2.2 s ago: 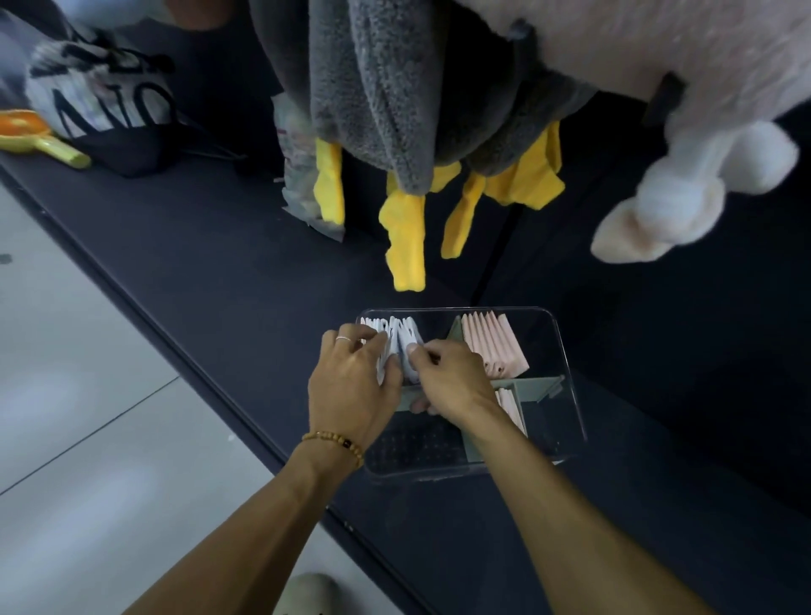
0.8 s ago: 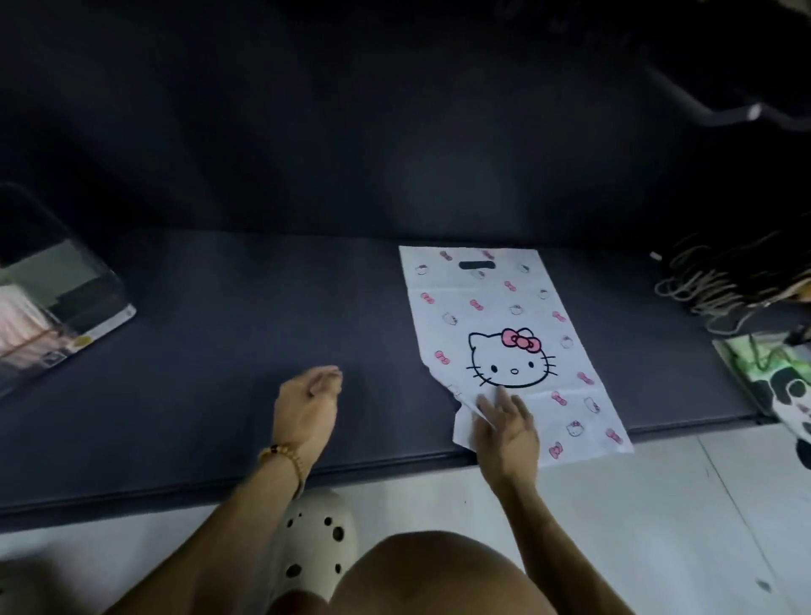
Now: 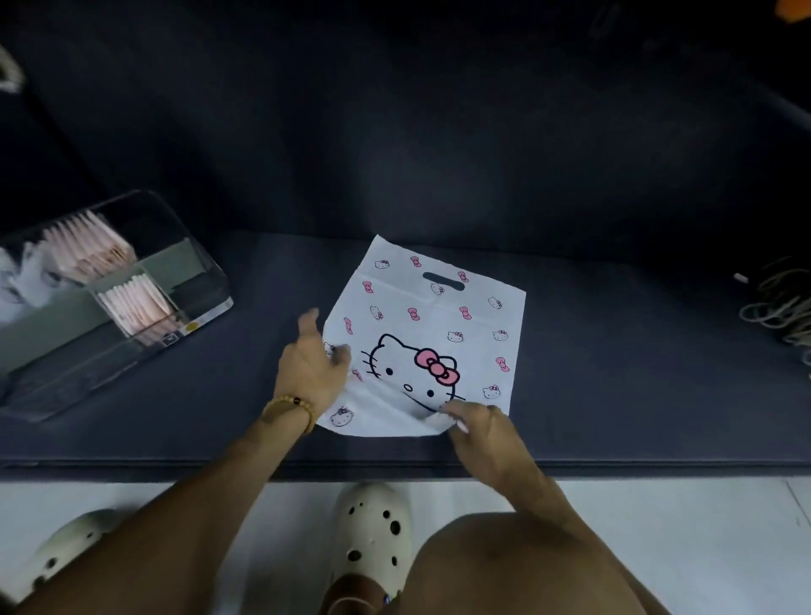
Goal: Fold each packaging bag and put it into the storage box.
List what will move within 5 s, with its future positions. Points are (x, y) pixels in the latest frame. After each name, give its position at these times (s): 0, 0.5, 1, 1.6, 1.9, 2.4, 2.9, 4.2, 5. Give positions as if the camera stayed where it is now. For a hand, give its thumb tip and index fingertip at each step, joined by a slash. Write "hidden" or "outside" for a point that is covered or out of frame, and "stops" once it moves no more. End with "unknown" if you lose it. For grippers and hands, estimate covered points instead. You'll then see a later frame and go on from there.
white Hello Kitty plastic bag: (421, 349) (374, 358) (366, 342) (368, 342) (365, 346) (365, 346) (364, 342) (351, 341) (346, 371)
left hand: (343, 342)/(323, 315) (317, 395)/(325, 388) (286, 361)/(287, 370) (281, 339)/(264, 357) (279, 350)/(254, 346) (340, 394)/(335, 344) (341, 399)/(325, 348) (296, 359)/(284, 377) (261, 353)/(228, 362)
right hand: (454, 419)/(437, 410) (436, 374)/(451, 376) (449, 366)/(447, 371) (466, 366)/(469, 382) (463, 374)/(459, 383) (466, 373)/(472, 371) (353, 392)/(360, 350) (444, 370)/(440, 382) (443, 354)/(450, 363)

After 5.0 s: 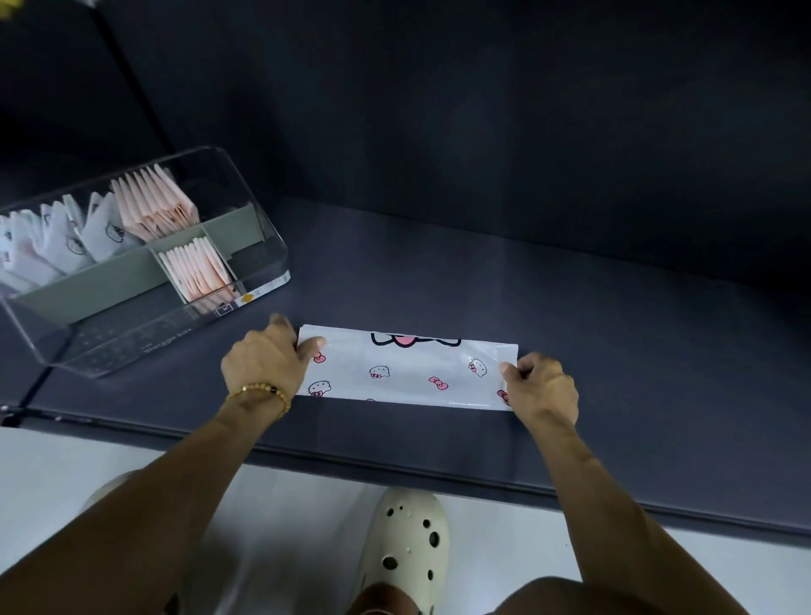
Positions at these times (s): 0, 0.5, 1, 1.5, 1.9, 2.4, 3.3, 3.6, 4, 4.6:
white Hello Kitty plastic bag: (408, 370) (409, 370) (410, 370) (407, 364) (413, 361) (412, 326) (383, 357) (389, 357) (388, 363) (379, 362)
left hand: (316, 336)/(282, 341) (357, 381)/(354, 328) (360, 383)/(352, 327) (367, 380)/(365, 346) (337, 409)/(359, 383) (365, 387)/(362, 370) (358, 354)/(341, 331) (371, 344)/(371, 313) (362, 355)/(357, 326) (409, 384)/(434, 342)
right hand: (509, 361)/(514, 372) (501, 369)/(523, 341) (415, 371)/(422, 335) (450, 382)/(459, 355) (429, 395)/(441, 369) (410, 359)/(418, 381) (415, 332)/(423, 344) (424, 335)/(425, 341) (419, 345)/(428, 340) (414, 394)/(437, 354)

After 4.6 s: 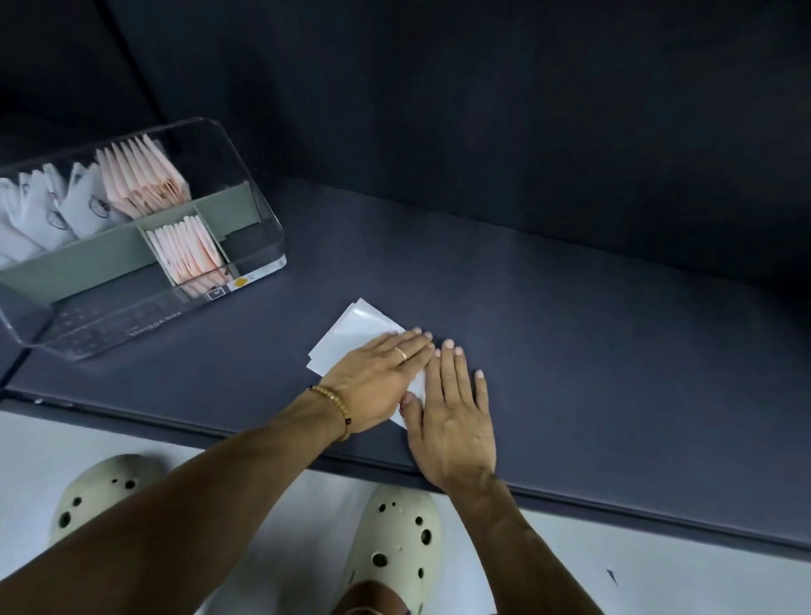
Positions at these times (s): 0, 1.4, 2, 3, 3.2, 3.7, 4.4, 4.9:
white Hello Kitty plastic bag: (376, 355) (361, 364) (363, 349) (345, 353) (360, 356) (348, 353) (346, 351) (222, 261)
left hand: (407, 379)/(435, 336) (349, 411)/(351, 368) (334, 336)/(312, 351) (372, 347)/(379, 309) (364, 347)/(376, 309) (287, 361)/(294, 323) (340, 349)/(323, 339) (213, 240)/(209, 244)
right hand: (412, 390)/(438, 349) (376, 435)/(381, 392) (397, 342)/(397, 358) (388, 352)/(389, 314) (387, 351)/(389, 314) (387, 354)/(391, 318) (383, 345)/(383, 324) (255, 235)/(226, 233)

